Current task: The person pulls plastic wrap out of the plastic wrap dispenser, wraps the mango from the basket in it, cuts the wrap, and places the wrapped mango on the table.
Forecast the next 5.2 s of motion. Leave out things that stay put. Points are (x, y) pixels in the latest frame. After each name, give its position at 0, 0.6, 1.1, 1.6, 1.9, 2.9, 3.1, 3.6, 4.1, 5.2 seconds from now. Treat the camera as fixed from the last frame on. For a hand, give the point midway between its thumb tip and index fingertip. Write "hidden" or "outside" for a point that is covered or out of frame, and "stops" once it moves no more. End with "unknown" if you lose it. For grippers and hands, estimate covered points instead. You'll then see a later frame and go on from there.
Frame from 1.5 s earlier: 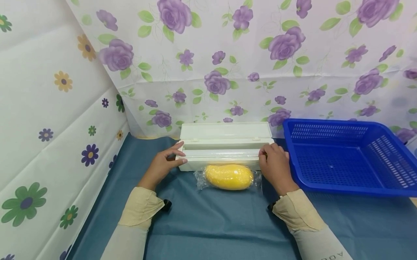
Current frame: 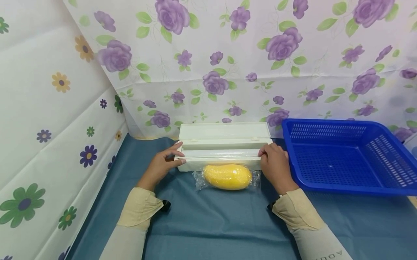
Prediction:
left hand: (184, 157) (184, 156) (184, 149) (194, 151) (212, 169) (219, 177) stops
right hand: (259, 153) (258, 153) (251, 153) (232, 167) (230, 171) (230, 175) stops

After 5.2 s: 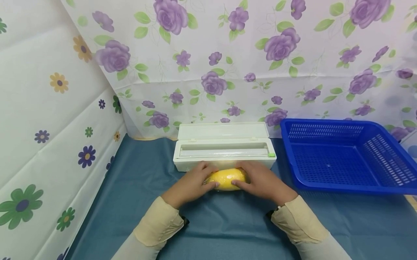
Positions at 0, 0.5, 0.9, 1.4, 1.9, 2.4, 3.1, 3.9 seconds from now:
yellow mango in plastic wrap: (226, 179) (226, 187) (226, 192) (224, 189) (223, 188) (224, 187) (225, 185) (229, 181)
left hand: (217, 176) (218, 178) (216, 179) (212, 176) (217, 167) (222, 178) (220, 184) (226, 179)
right hand: (230, 175) (231, 176) (230, 179) (229, 175) (218, 174) (217, 177) (217, 177) (233, 165)

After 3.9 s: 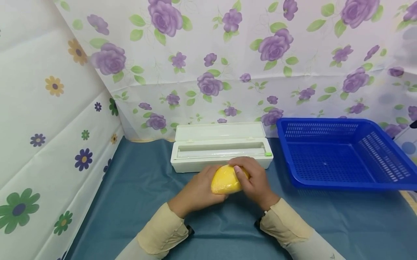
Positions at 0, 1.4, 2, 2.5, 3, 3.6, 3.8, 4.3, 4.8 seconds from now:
yellow mango in plastic wrap: (226, 181) (231, 178) (227, 177) (224, 172) (223, 168) (217, 169) (217, 171) (217, 175) (217, 175)
left hand: (223, 179) (225, 178) (221, 174) (217, 168) (210, 157) (202, 153) (198, 155) (200, 158) (203, 158)
right hand: (229, 165) (237, 157) (229, 156) (228, 158) (230, 156) (227, 157) (227, 157) (230, 159) (230, 160)

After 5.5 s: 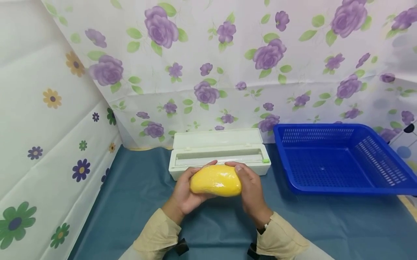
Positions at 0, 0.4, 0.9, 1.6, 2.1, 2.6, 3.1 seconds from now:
yellow mango in plastic wrap: (216, 181) (220, 180) (221, 179) (222, 182) (221, 188) (221, 192) hidden
left hand: (207, 164) (207, 164) (215, 178) (214, 180) (215, 186) (215, 189) unknown
right hand: (228, 164) (229, 162) (227, 163) (220, 174) (218, 182) (218, 187) unknown

